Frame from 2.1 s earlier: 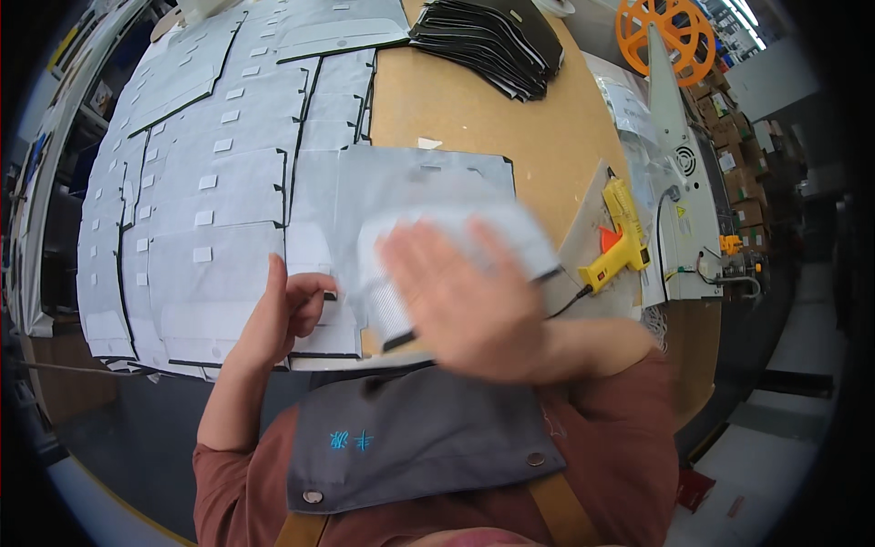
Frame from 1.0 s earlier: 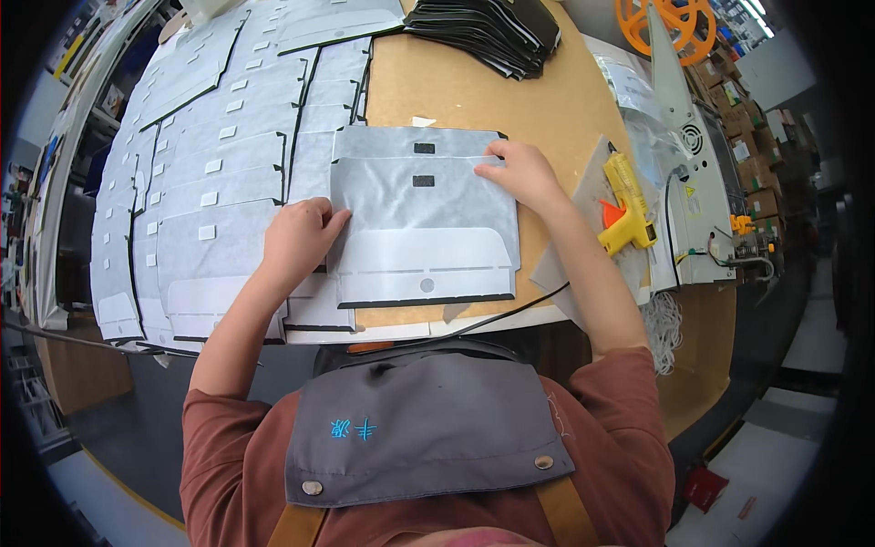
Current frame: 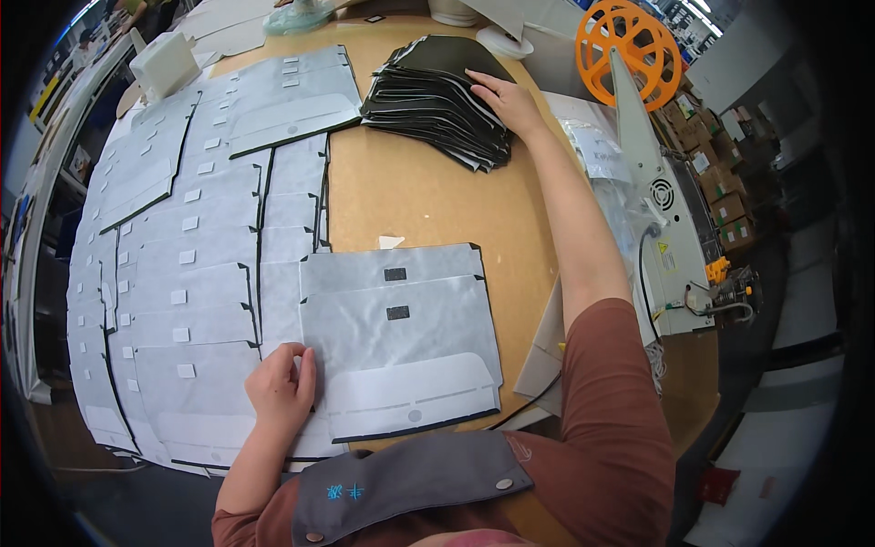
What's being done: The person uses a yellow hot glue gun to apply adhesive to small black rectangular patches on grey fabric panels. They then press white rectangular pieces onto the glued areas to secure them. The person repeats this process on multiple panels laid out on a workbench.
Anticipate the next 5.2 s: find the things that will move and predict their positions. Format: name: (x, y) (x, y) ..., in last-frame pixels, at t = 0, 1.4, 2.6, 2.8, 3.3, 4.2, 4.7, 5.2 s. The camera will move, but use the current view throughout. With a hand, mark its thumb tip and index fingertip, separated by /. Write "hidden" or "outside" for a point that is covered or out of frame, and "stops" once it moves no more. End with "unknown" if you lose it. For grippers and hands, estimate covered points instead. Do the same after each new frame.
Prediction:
grey fabric panel with black patch: hidden (432, 85) (443, 106) (449, 101) (443, 115) (435, 138) (369, 164) (390, 390)
stack of black and grey fabric panels: (440, 98) (432, 120) (429, 144) stops
left hand: (306, 352)/(302, 357) (315, 356)/(308, 359) (321, 360)/(311, 360) (322, 359)/(313, 359) (321, 351)/(313, 352) (322, 355)/(313, 356) (298, 348)/(307, 357) (341, 414)/(325, 418)
right hand: (472, 89)/(469, 72) (461, 137)/(464, 107) (441, 46)/(452, 38) (455, 33)/(461, 33) (446, 52)/(449, 36) (423, 73)/(416, 62) (442, 116)/(424, 104) (407, 374)/(399, 336)

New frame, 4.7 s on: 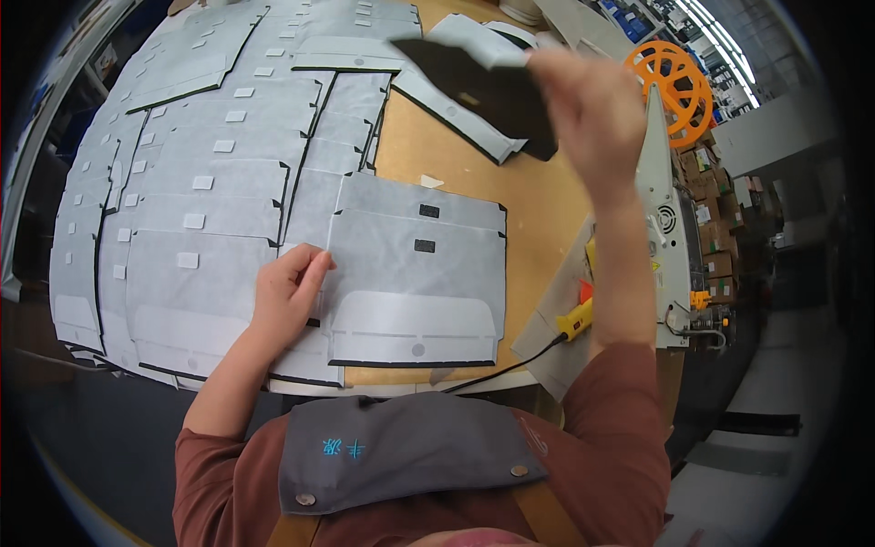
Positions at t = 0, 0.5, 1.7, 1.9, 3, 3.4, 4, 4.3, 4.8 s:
grey fabric panel with black patch: (417, 290) (417, 290) (417, 290) (417, 290) (424, 234) (437, 195) (446, 208) stops
grey fabric panel with black patch: (481, 93) (411, 314) (416, 327) (417, 326) (413, 321) (422, 272) (430, 282) (430, 282) (423, 279)
grey fabric panel with black patch: (425, 204) (425, 204) (425, 204) (425, 204) (429, 197) (446, 169) (449, 177) stops
left hand: (326, 255)/(328, 269) (351, 333)/(330, 336) (332, 334)/(308, 338) (320, 251)/(303, 257) (337, 177)/(323, 174) (367, 233)/(368, 214) (405, 405)/(443, 395) (375, 311)/(383, 284) (345, 242)/(333, 216)
right hand: (541, 82)/(535, 67) (428, 303)/(437, 259) (481, 287)/(496, 246) (497, 243)/(519, 212) (475, 257)/(480, 236) (500, 216)/(510, 194) (477, 384)/(488, 381) (501, 359)/(509, 348) (500, 251)/(510, 250)

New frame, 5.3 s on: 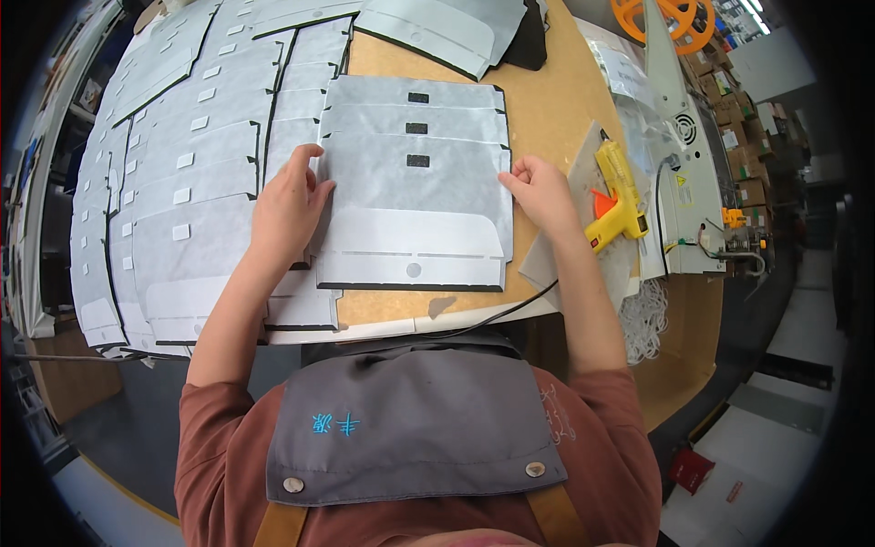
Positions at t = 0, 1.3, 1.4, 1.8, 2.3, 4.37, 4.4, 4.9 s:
grey fabric panel with black patch: (416, 211) (428, 224) stops
yellow hot glue gun: (619, 198) (619, 198) (619, 198) (617, 201) (631, 199) (531, 218) stops
left hand: (329, 187)/(314, 153) (333, 198)/(316, 173) (330, 197)/(313, 171) (511, 280)/(501, 260) (538, 282)/(534, 247) (364, 231)/(373, 204) stops
right hand: (501, 178)/(513, 180) (507, 190)/(524, 163) (531, 187)/(553, 167) (589, 213)/(602, 237) (619, 217)/(614, 215) (525, 271)/(520, 218) stops

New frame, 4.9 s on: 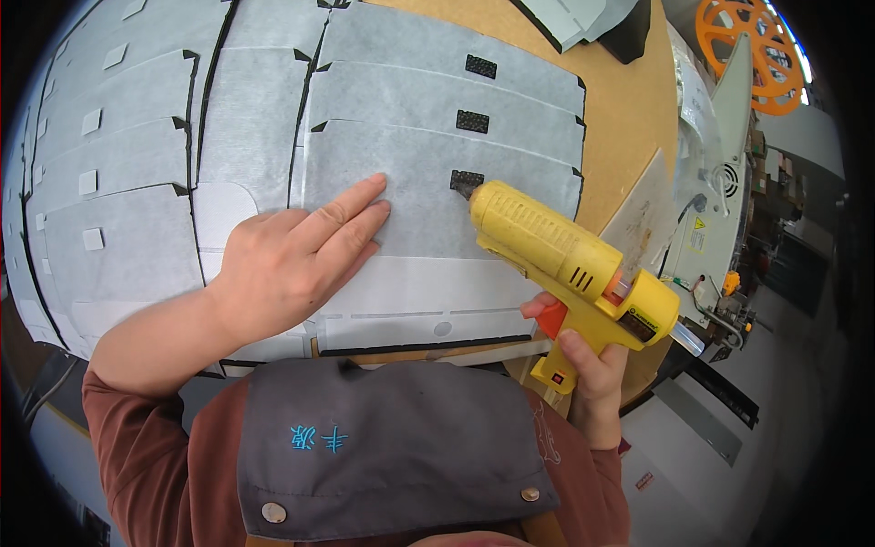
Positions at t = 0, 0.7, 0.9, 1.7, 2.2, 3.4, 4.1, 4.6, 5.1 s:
right hand: (560, 339)/(565, 272) (566, 335)/(570, 269) (564, 328)/(566, 263) (576, 326)/(577, 268) (572, 334)/(573, 274) (565, 331)/(567, 269) (565, 325)/(566, 266) (574, 325)/(577, 267) (574, 327)/(577, 268)

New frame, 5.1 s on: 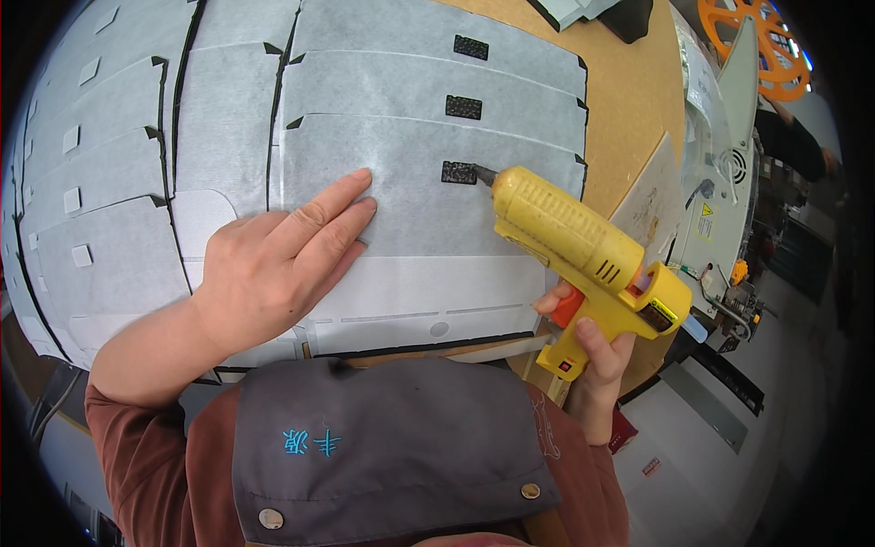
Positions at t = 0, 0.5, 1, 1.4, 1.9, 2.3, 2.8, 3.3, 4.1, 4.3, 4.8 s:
yellow hot glue gun: (593, 260) (583, 253) (580, 260) (594, 257) (591, 270) (585, 259) (578, 271) (590, 270) (593, 258) stops
right hand: (579, 325)/(582, 262) (567, 325)/(567, 258) (566, 327)/(567, 261) (578, 321)/(580, 260) (577, 332)/(579, 270) (570, 325)/(573, 260) (562, 335)/(564, 269) (574, 332)/(577, 272) (573, 324)/(578, 263) stops

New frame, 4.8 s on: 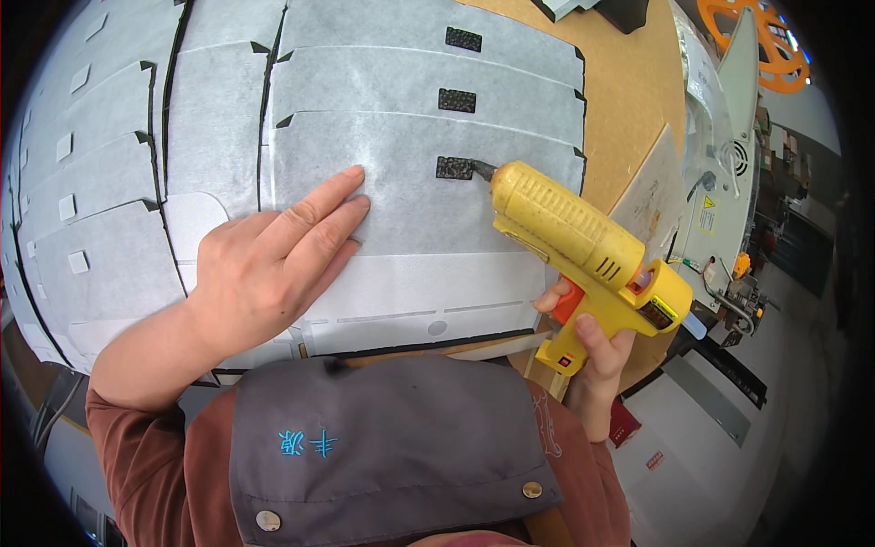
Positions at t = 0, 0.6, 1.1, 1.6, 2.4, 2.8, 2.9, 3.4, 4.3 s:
yellow hot glue gun: (593, 254) (663, 245) (650, 247) (656, 258) stops
bunch of white rectangular pieces: hidden hidden hidden hidden hidden (364, 322) (374, 323) (385, 318) hidden
white rectangular piece: hidden hidden hidden hidden hidden hidden hidden (417, 334) (462, 291)
left hand: (333, 241)/(354, 203) (329, 231)/(351, 196) (337, 319)/(347, 232) (411, 243)/(439, 216) (323, 242)/(309, 237) (360, 235)/(437, 238) (362, 250)/(440, 226) (399, 325)/(433, 208) (436, 316)/(419, 313)
right hand: (579, 320)/(581, 258) (674, 269)/(661, 242) (646, 260)/(617, 283) (526, 255)/(546, 222) (484, 245)/(509, 212) (478, 293)/(500, 300) (464, 304)/(490, 304) (423, 333)/(447, 334) (471, 297)/(482, 289)

